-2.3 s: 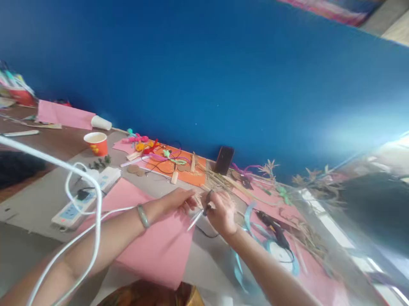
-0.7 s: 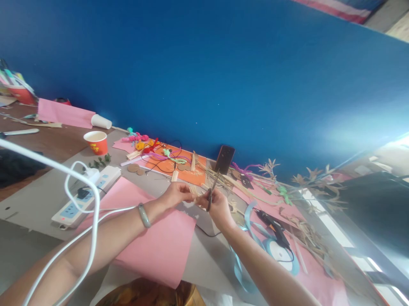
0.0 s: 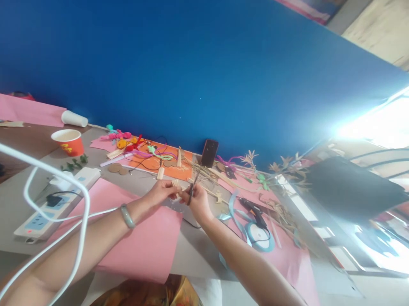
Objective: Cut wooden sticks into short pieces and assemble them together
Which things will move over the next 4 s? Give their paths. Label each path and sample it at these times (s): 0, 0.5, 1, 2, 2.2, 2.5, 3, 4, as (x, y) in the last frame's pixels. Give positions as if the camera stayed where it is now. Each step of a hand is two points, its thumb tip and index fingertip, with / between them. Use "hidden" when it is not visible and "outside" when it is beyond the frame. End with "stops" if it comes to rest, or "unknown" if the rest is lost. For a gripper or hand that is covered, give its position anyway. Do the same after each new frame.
black-handled scissors: (192, 188) (196, 187) (196, 186) (193, 204) stops
right hand: (179, 189)/(189, 191) (182, 190)/(191, 190) (184, 189)/(192, 190) (185, 208)/(198, 210) (183, 209)/(196, 212) (182, 209)/(194, 215) (183, 211)/(195, 216) (185, 211)/(198, 215)

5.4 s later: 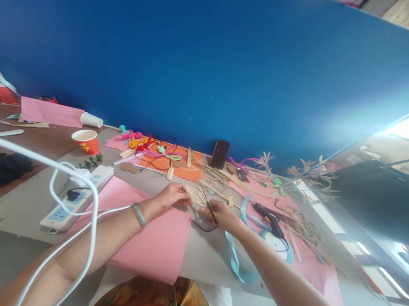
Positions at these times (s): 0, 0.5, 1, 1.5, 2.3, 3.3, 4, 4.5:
black-handled scissors: (209, 207) (205, 210) (204, 209) (204, 211) (203, 210) (204, 212) (205, 214) (210, 211)
right hand: (199, 209)/(210, 215) (198, 218)/(211, 217) (196, 217)/(210, 217) (196, 217)/(212, 219) (194, 215)/(210, 218) (195, 215)/(211, 221) (196, 217)/(210, 225) (202, 218)/(215, 218)

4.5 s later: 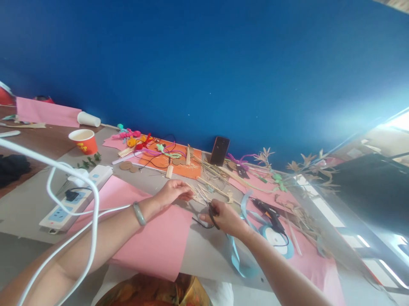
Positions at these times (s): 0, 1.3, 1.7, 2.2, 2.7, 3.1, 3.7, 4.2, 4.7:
left hand: (193, 187)/(190, 190) (192, 187)/(190, 192) (192, 187)/(191, 194) (194, 190)/(192, 197) (196, 193)/(193, 197) (195, 195)/(193, 198) (196, 199)/(193, 200) stops
right hand: (202, 215)/(215, 215) (197, 218)/(210, 218) (196, 218)/(210, 218) (198, 220)/(213, 220) (202, 221)/(218, 221) (205, 219)/(218, 220) (204, 219)/(216, 217) (212, 213)/(218, 210) (209, 212)/(216, 209)

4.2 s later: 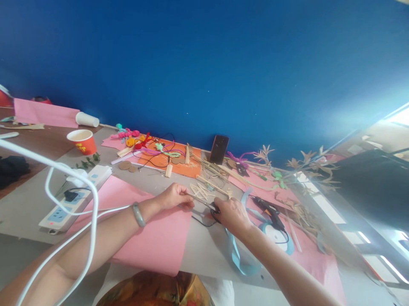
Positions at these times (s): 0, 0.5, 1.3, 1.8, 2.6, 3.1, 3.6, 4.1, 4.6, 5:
black-handled scissors: (210, 207) (209, 207) (216, 193) (190, 191) (209, 182) (206, 184) (215, 180) (219, 177) (212, 180) (214, 181)
thin tan wood-like strip: (194, 198) (193, 197) (189, 190) hidden hidden hidden hidden hidden hidden hidden
wide tan wood-like sheet: (169, 171) (169, 171) (169, 171) (170, 171) (194, 184) (196, 185) (193, 185) (193, 180) (192, 188) (191, 187)
left hand: (196, 199)/(191, 201) (196, 199)/(192, 202) (188, 186)/(189, 188) (171, 169)/(169, 172) (195, 185)/(189, 186) (195, 184)/(191, 188) (190, 182)/(182, 186) (183, 177)/(175, 178) (187, 189)/(189, 185) (191, 187)/(188, 190)
right hand: (212, 211)/(218, 208) (209, 211)/(215, 207) (210, 197)/(220, 203) (188, 198)/(194, 197) (195, 185)/(202, 183) (194, 189)/(201, 186) (201, 185)/(208, 184) (206, 181)/(212, 181) (199, 184)/(206, 185) (200, 184)/(207, 184)

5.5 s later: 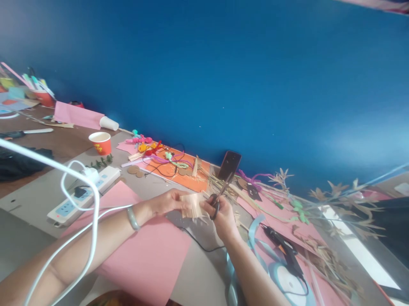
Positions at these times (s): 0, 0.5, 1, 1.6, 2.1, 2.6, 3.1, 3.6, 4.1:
black-handled scissors: (217, 200) (215, 199) (212, 202) (207, 205) (216, 204) (217, 204) (219, 202) (212, 205) (217, 203)
left hand: (193, 206)/(195, 208) (188, 193)/(188, 196) (190, 205)/(190, 205) (192, 211)/(190, 209) (195, 201)/(191, 202) (194, 202)/(188, 200) (192, 197)/(190, 199) (191, 205)/(192, 199) (192, 199)/(193, 194)
right hand: (202, 202)/(209, 203) (201, 201)/(205, 207) (195, 206)/(202, 202) (193, 210)/(200, 205) (200, 203)/(207, 203) (201, 203)/(208, 203) (202, 202)/(209, 203) (193, 210)/(201, 203) (202, 203)/(208, 203)

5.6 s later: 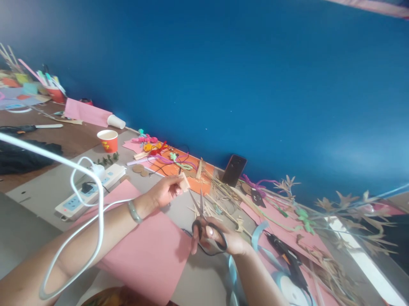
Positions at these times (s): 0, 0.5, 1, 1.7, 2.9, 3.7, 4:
black-handled scissors: (202, 222) (202, 222) (203, 222) (202, 219) (205, 217) (214, 205) (215, 205)
wide tan wood-like sheet: (184, 182) (184, 182) (185, 184) (187, 190) (187, 192) (191, 201) (192, 203)
left hand: (184, 176)/(181, 185) (184, 175)/(181, 186) (185, 177)/(181, 188) (191, 193)/(185, 195) (192, 195)/(184, 200) (195, 205)/(189, 209) (196, 212)/(196, 202)

